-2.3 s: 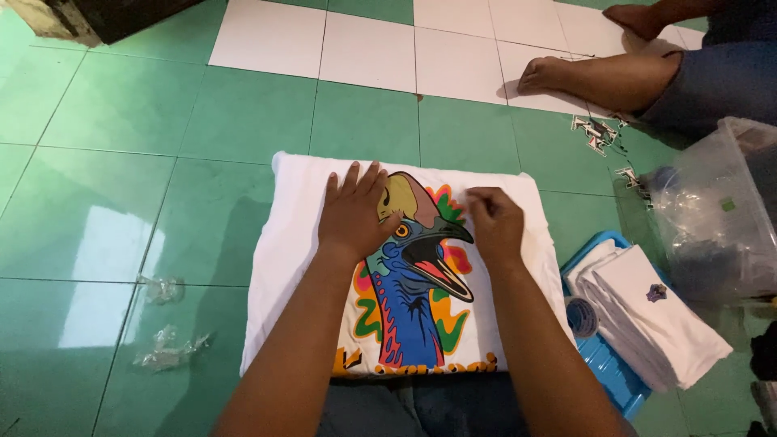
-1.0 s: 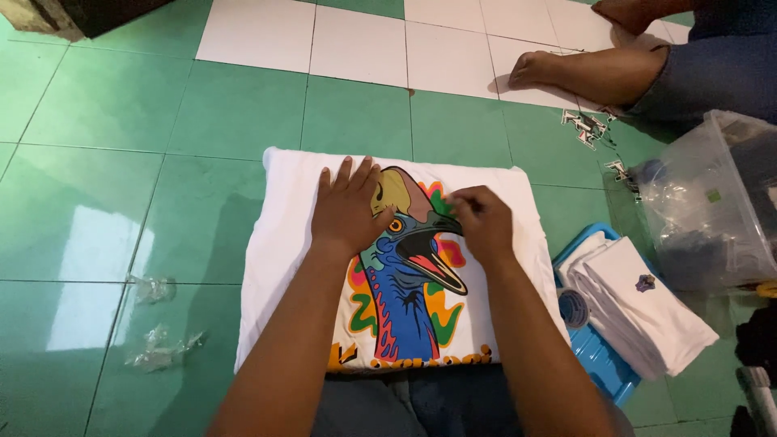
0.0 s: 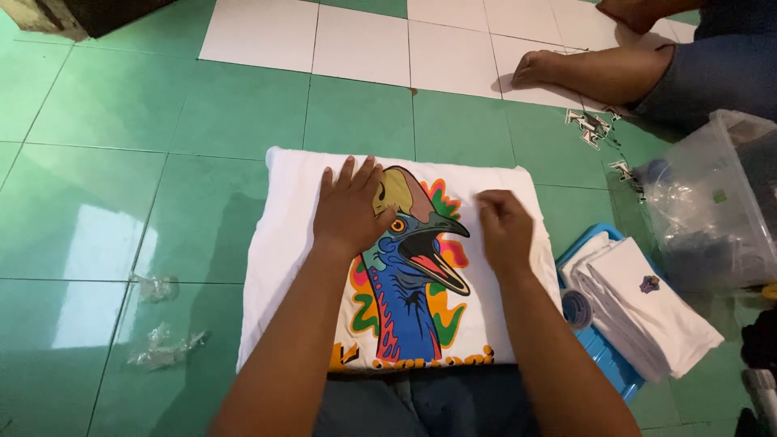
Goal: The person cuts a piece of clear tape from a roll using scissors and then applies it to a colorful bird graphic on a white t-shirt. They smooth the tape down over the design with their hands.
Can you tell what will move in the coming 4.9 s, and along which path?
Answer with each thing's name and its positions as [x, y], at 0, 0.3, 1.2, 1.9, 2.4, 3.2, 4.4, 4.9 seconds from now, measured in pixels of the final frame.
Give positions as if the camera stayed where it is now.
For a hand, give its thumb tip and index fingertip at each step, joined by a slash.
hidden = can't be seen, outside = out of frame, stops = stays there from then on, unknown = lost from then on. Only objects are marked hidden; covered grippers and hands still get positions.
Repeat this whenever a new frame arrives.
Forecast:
small piece of clear tape: [475, 199] [441, 213] [474, 202] [486, 202] [468, 214] [478, 218] [477, 215] [438, 226]
right hand: [483, 206]/[479, 201] [450, 222]/[444, 217] [486, 206]/[480, 199] [495, 207]/[490, 199] [483, 217]/[476, 214] [490, 223]/[485, 223] [491, 218]/[485, 212] [453, 234]/[442, 230]

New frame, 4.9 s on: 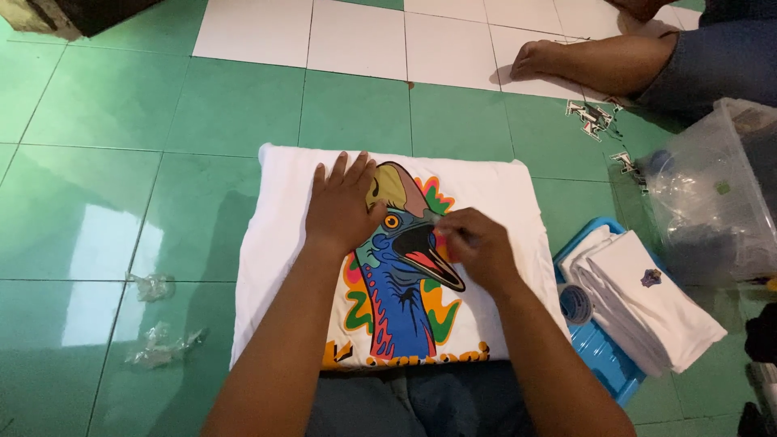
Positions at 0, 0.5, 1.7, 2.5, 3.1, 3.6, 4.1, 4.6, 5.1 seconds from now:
small piece of clear tape: [433, 222] [426, 232] [423, 236] [439, 233] [447, 238] [431, 243] [455, 229] [467, 233] [440, 237]
left hand: [382, 202]/[372, 165] [381, 201]/[373, 165] [380, 201]/[370, 163] [338, 238]/[321, 203] [335, 243]/[320, 207] [337, 241]/[319, 206] [342, 251]/[313, 213] [341, 240]/[314, 207] [340, 240]/[314, 207]
right hand: [448, 230]/[437, 226] [438, 240]/[433, 239] [432, 245]/[428, 243] [452, 247]/[444, 239] [461, 249]/[454, 245] [439, 257]/[435, 252] [469, 239]/[465, 236] [477, 239]/[471, 233] [447, 248]/[440, 243]

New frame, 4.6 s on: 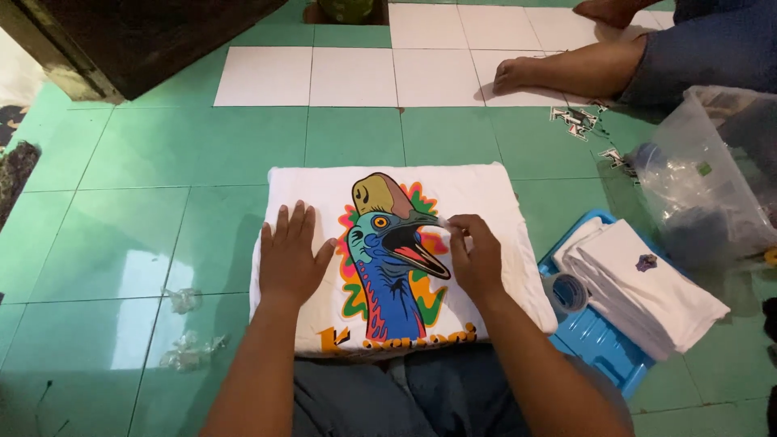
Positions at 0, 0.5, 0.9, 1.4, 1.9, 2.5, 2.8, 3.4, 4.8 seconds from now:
small piece of clear tape: [444, 225] [423, 231] [419, 238] [429, 232] [437, 226] [442, 231] [437, 237] [424, 241] [397, 196]
left hand: [335, 239]/[312, 214] [334, 240]/[311, 214] [333, 240]/[311, 214] [332, 240]/[311, 215] [332, 241]/[312, 215] [333, 240]/[312, 214] [332, 240]/[311, 214] [332, 239]/[311, 214] [426, 348]/[422, 282]
right hand: [455, 229]/[448, 223] [429, 240]/[424, 237] [426, 248]/[423, 245] [440, 240]/[435, 237] [447, 235]/[441, 232] [447, 236]/[445, 235] [443, 242]/[440, 239] [434, 250]/[429, 249] [408, 195]/[405, 190]

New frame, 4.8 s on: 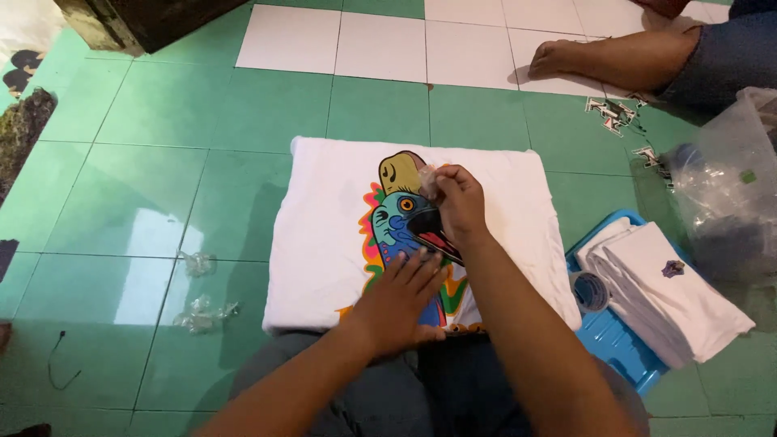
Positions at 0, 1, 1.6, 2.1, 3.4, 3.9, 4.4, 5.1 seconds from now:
small piece of clear tape: [427, 178] [425, 181] [421, 175] [392, 179] [385, 170] [402, 160] [402, 164] [387, 169]
left hand: [447, 337]/[447, 270] [398, 226]/[387, 196] [368, 209]/[350, 183] [356, 207]/[346, 183] stops
right hand: [438, 179]/[437, 173] [432, 183]/[430, 180] [433, 180]/[424, 177] [395, 173]/[394, 172] [389, 181]/[389, 180] [406, 154]/[403, 150] [403, 167]/[402, 164] [391, 169]/[388, 161]

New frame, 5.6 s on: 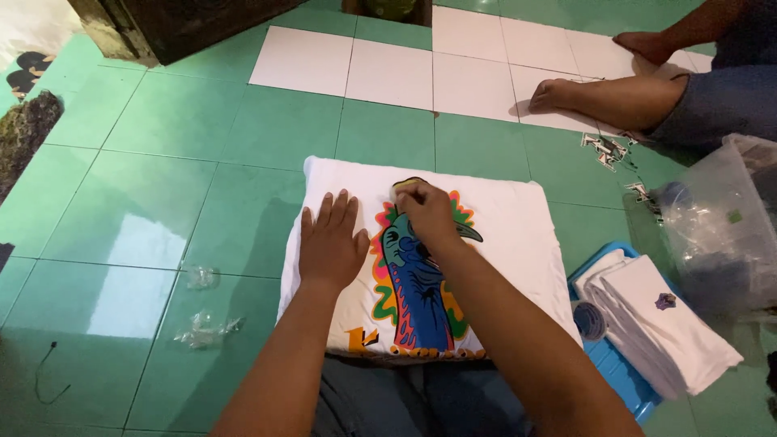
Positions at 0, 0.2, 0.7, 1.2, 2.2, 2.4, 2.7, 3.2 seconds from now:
small piece of clear tape: [395, 194] [379, 222] [385, 207] [402, 202] [372, 247] [379, 231] [373, 250] [377, 256]
right hand: [398, 197]/[391, 193] [380, 221]/[378, 220] [397, 207]/[389, 203] [414, 202]/[408, 201] [374, 249]/[371, 250] [393, 231]/[383, 230] [378, 258]/[374, 257] [384, 263]/[379, 260]

